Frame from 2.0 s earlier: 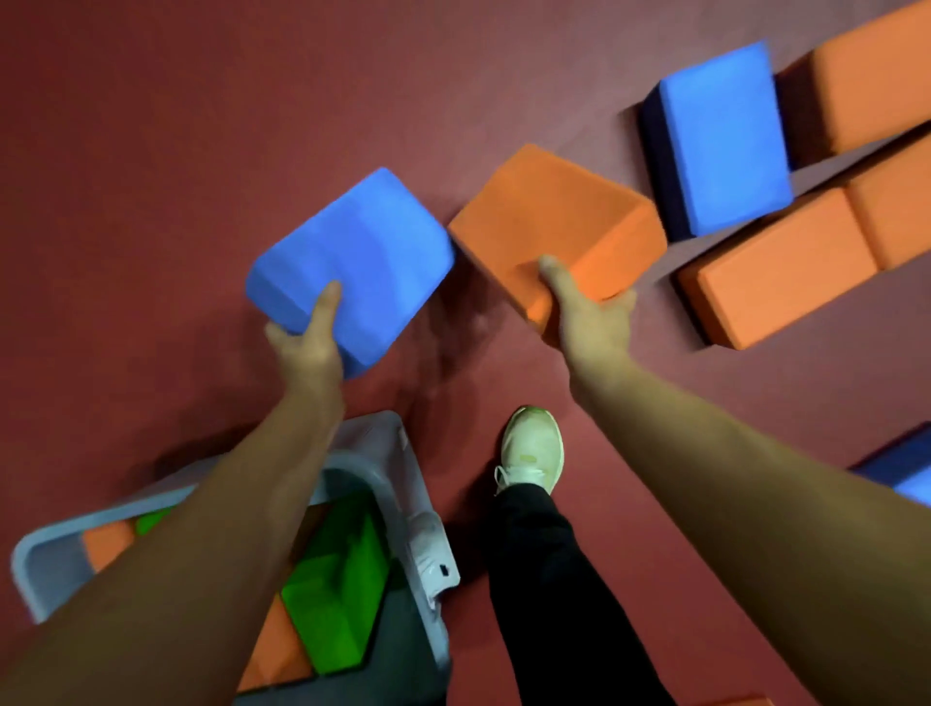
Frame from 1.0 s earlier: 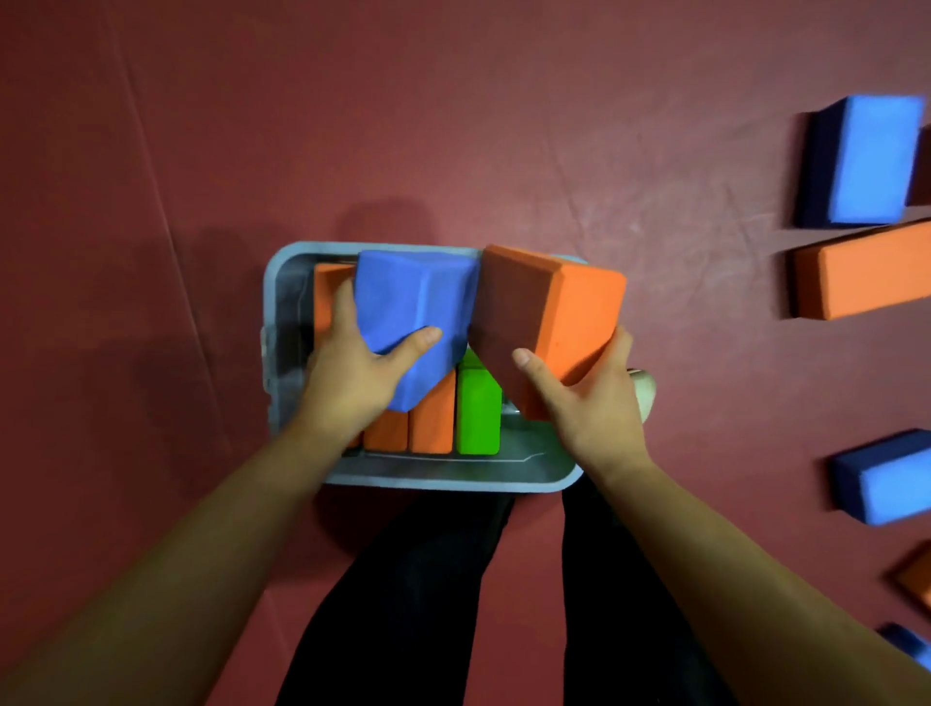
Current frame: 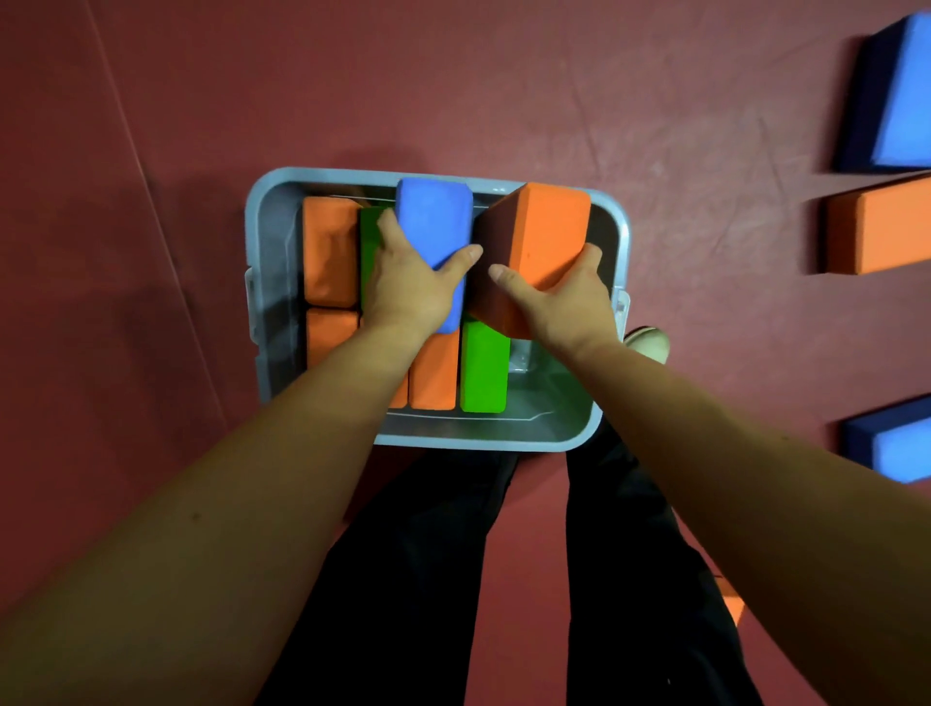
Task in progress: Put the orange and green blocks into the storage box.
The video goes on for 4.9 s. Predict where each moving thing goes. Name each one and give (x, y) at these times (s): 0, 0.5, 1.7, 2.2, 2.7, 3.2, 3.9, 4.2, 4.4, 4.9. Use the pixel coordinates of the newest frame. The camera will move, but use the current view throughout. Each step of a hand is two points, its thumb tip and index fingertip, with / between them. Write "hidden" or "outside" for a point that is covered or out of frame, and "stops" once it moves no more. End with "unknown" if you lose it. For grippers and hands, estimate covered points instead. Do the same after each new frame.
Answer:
blue foam block: (433, 245) (439, 262) hidden hidden hidden (439, 263) stops
orange foam block: (532, 250) (491, 264) hidden hidden hidden (495, 267) stops
blue foam block: (887, 99) (887, 99) (887, 99) (887, 99) (884, 94) (740, 223) (674, 288) (707, 279) (669, 302) (520, 467)
orange foam block: (880, 226) (880, 226) (880, 226) (880, 226) (890, 216) (810, 272) (774, 251) (804, 256) (819, 259) (627, 302)
left hand: (477, 246)/(397, 216) (448, 265)/(392, 243) outside outside/(869, 148) (899, 140)/(858, 137) (787, 211)/(750, 153) (707, 292)/(655, 255) (778, 278)/(705, 210) (763, 312)/(662, 219) (565, 489)/(493, 411)
right hand: (494, 266)/(562, 261) (489, 273)/(512, 267) outside outside/(901, 256) (906, 226)/(869, 262) (893, 263)/(905, 256) (790, 244)/(832, 185) (839, 259)/(917, 183) (874, 272)/outside (640, 314)/(693, 230)

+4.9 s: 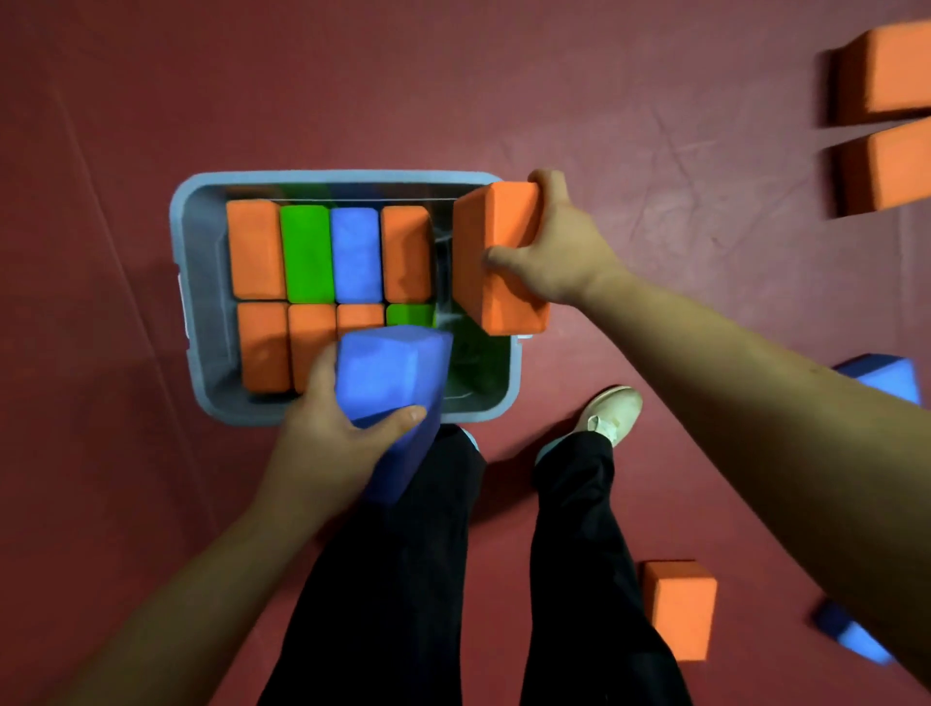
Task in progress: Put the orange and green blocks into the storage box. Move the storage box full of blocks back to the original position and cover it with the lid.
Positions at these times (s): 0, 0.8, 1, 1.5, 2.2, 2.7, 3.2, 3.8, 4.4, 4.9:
blue foam block: (356, 255) (356, 255) (356, 255) (356, 255) (356, 255) (356, 255) (413, 255) outside outside outside
orange foam block: (407, 255) (407, 255) (407, 255) (407, 255) (407, 255) (407, 255) (465, 259) outside outside outside
blue foam block: (393, 400) (453, 362) (457, 355) (468, 358) (460, 351) (460, 352) (518, 369) outside hidden outside
orange foam block: (499, 258) (465, 255) (459, 256) (462, 254) (462, 254) (462, 254) (521, 261) outside outside outside
gray storage box: (349, 297) (349, 297) (349, 297) (349, 297) (349, 297) (368, 296) (412, 298) outside outside outside
left hand: (422, 409)/(361, 349) (489, 365)/(421, 324) (490, 356)/(427, 323) (470, 355)/(448, 332) (457, 335)/(429, 341) (246, 295)/(178, 273) (295, 305)/(229, 285) outside unknown
right hand: (487, 254)/(530, 181) (443, 253)/(487, 201) (473, 251)/(489, 217) (500, 350)/(490, 360) (485, 369)/(472, 361) (497, 329)/(521, 304) (543, 332)/(575, 318) outside outside outside

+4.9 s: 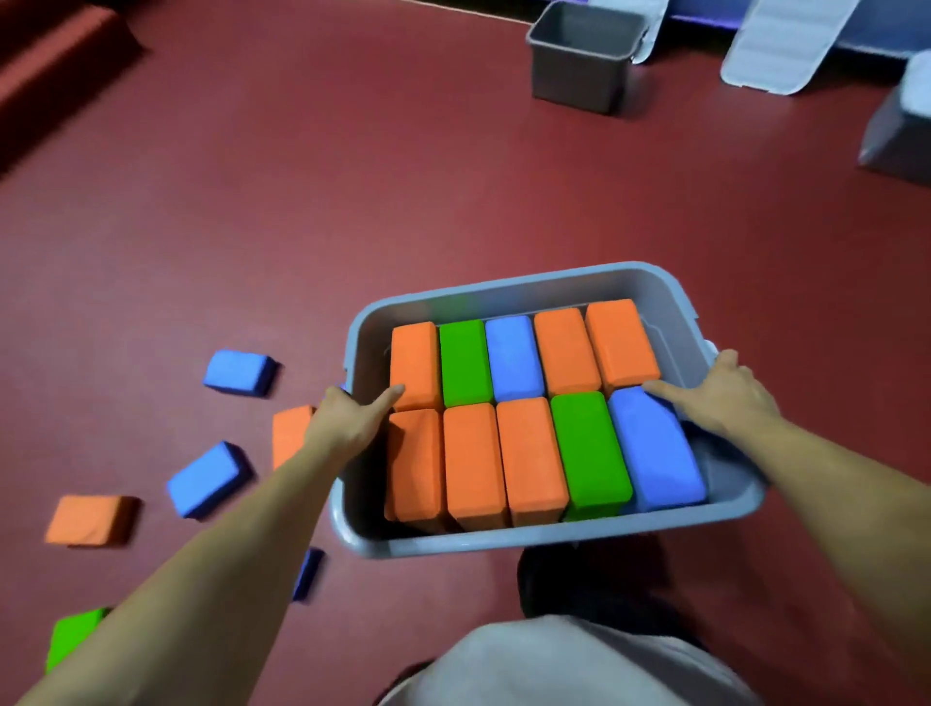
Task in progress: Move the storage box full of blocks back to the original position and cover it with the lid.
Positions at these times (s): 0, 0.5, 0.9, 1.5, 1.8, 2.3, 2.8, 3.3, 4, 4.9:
blue foam block: (514, 357) (688, 183) (781, 43) outside outside outside (771, 49) (776, 44) (776, 44) hidden
orange foam block: (567, 351) (737, 188) (828, 48) outside outside outside (791, 52) (795, 47) (795, 47) hidden
blue foam block: (656, 447) (819, 257) (887, 95) outside outside outside (811, 56) (811, 62) (811, 62) hidden
orange foam block: (621, 344) (797, 186) (884, 48) outside outside outside (813, 56) (816, 48) (816, 48) hidden
gray storage box: (538, 410) (669, 250) (754, 115) outside outside (803, 6) (750, 93) (742, 112) stops
white ribbed box lid: (786, 41) (786, 41) (786, 41) (786, 41) (786, 41) (786, 41) (786, 41) (786, 41) (789, 28) (745, 97)
left hand: (400, 384)/(354, 413) (590, 188)/(526, 205) (695, 36)/(625, 72) outside outside outside (730, 31)/(704, 50) (751, 16)/(735, 22) outside (764, 19)/(759, 14)
right hand: (643, 380)/(722, 355) (814, 220)/(892, 208) (903, 59)/outside outside outside outside (822, 50)/(826, 77) (832, 26)/(836, 30) outside (821, 46)/(819, 46)

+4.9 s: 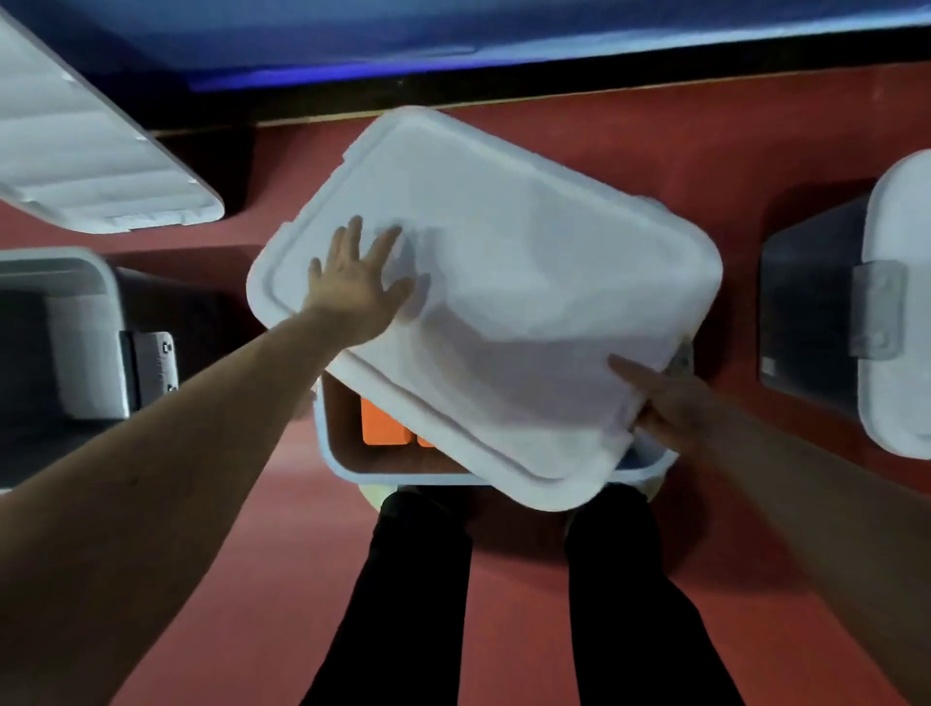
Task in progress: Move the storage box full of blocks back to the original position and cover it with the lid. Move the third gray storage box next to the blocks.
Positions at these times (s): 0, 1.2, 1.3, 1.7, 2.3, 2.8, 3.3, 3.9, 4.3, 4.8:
white ribbed box lid: (487, 303) (500, 330) (499, 332) (490, 333) (498, 334) (498, 334) (498, 334) (498, 334) (498, 334) hidden
gray storage box: (87, 357) (87, 357) (87, 357) (87, 357) (87, 357) (87, 357) (87, 357) outside outside outside
left hand: (408, 276)/(390, 224) (337, 364)/(332, 353) (332, 363)/(328, 366) (322, 359)/(316, 378) (341, 373)/(316, 367) outside/(5, 422) outside outside outside outside
right hand: (613, 355)/(606, 361) (653, 338)/(665, 348) (653, 338)/(666, 349) (666, 338)/(673, 364) (596, 372)/(617, 354) (208, 451)/(197, 475) outside (74, 454)/(64, 453) outside outside

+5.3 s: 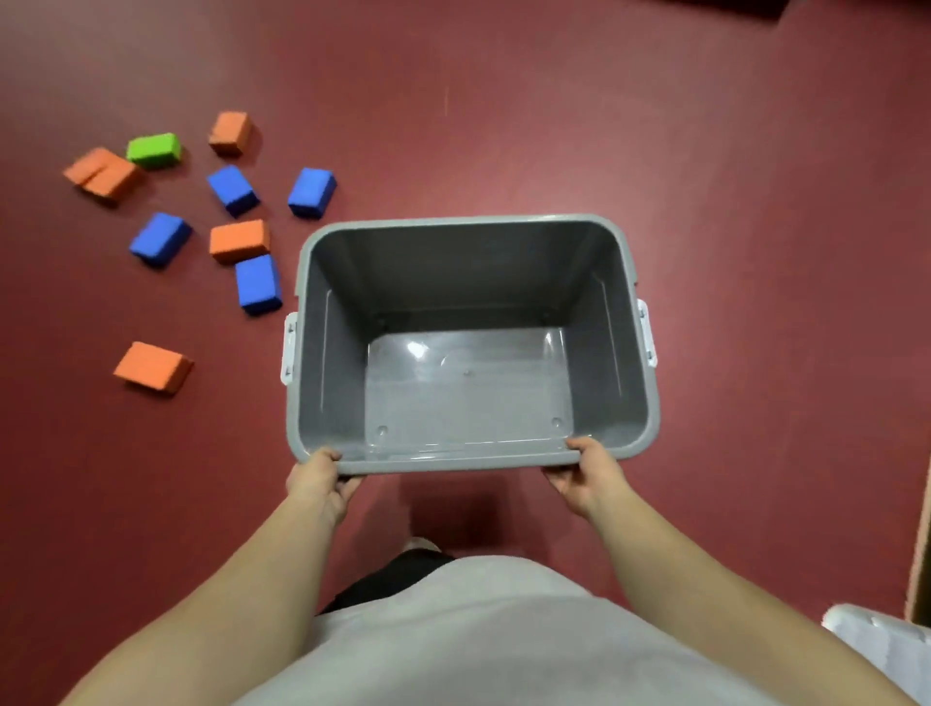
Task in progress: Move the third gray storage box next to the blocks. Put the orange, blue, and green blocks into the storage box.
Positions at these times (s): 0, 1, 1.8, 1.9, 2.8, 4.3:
gray storage box: (471, 344) (234, 182) (361, 170) (375, 181) (382, 217) (382, 217)
orange foam block: (153, 367) (153, 367) (153, 367) (153, 367) (153, 367) (158, 275)
left hand: (342, 460)/(335, 453) (117, 223)/(112, 226) (266, 180)/(270, 178) (289, 197)/(292, 195) (194, 257)/(202, 267) (159, 265)/(147, 266)
right hand: (559, 443)/(551, 434) (288, 191)/(281, 192) (306, 165)/(321, 185) (316, 187)/(324, 197) (237, 253)/(239, 255) (235, 275)/(242, 259)

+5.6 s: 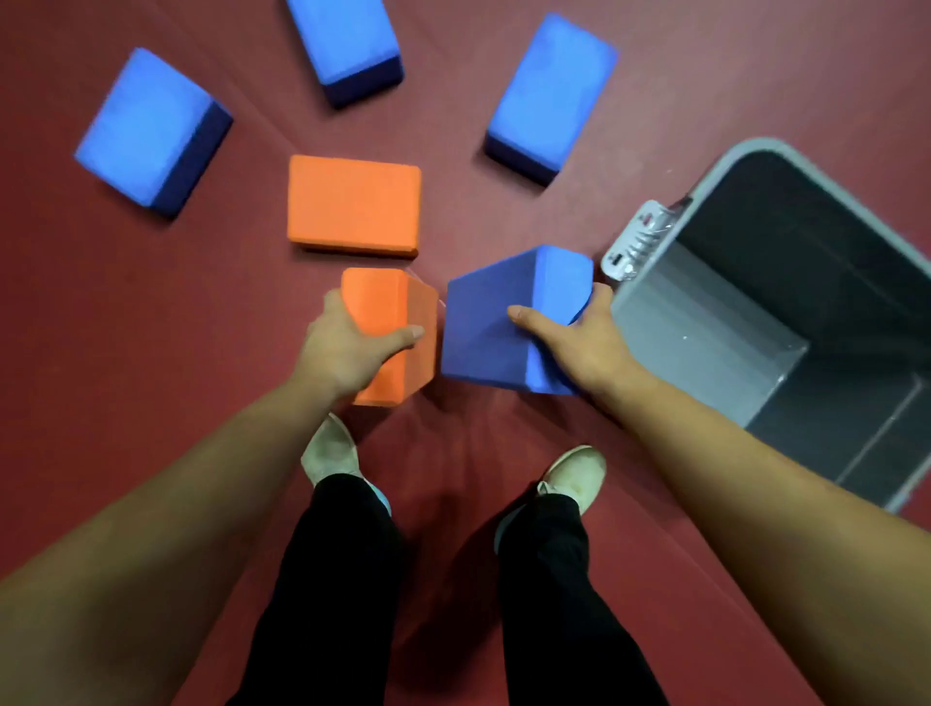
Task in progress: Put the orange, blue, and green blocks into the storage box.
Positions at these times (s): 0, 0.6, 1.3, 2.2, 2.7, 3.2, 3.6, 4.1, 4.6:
orange foam block: (388, 333) (809, 290) (644, 319) (668, 311) stops
blue foam block: (516, 320) (895, 360) (680, 355) (685, 355) (710, 346) stops
orange foam block: (354, 205) (354, 205) (354, 205) (354, 205) (354, 205) (371, 221) (355, 205) (427, 101) (601, 56)
blue foam block: (550, 97) (550, 97) (550, 97) (550, 97) (550, 97) (550, 97) (547, 120) (561, 110) (773, 110)
left hand: (419, 333)/(355, 306) (895, 313)/(791, 192) (677, 334)/(635, 274) (703, 301)/(651, 312) (473, 152)/(463, 163) (386, 212)/(424, 204) (386, 190)/(394, 159) (424, 92)/(394, 47) (660, 50)/(573, 0)
right hand: (511, 310)/(570, 293) outside (696, 331)/(725, 357) (713, 357)/(726, 324) (546, 182)/(541, 180) (499, 135)/(490, 170) (529, 123)/(521, 152) (564, 114)/(556, 138) (814, 108)/(849, 136)

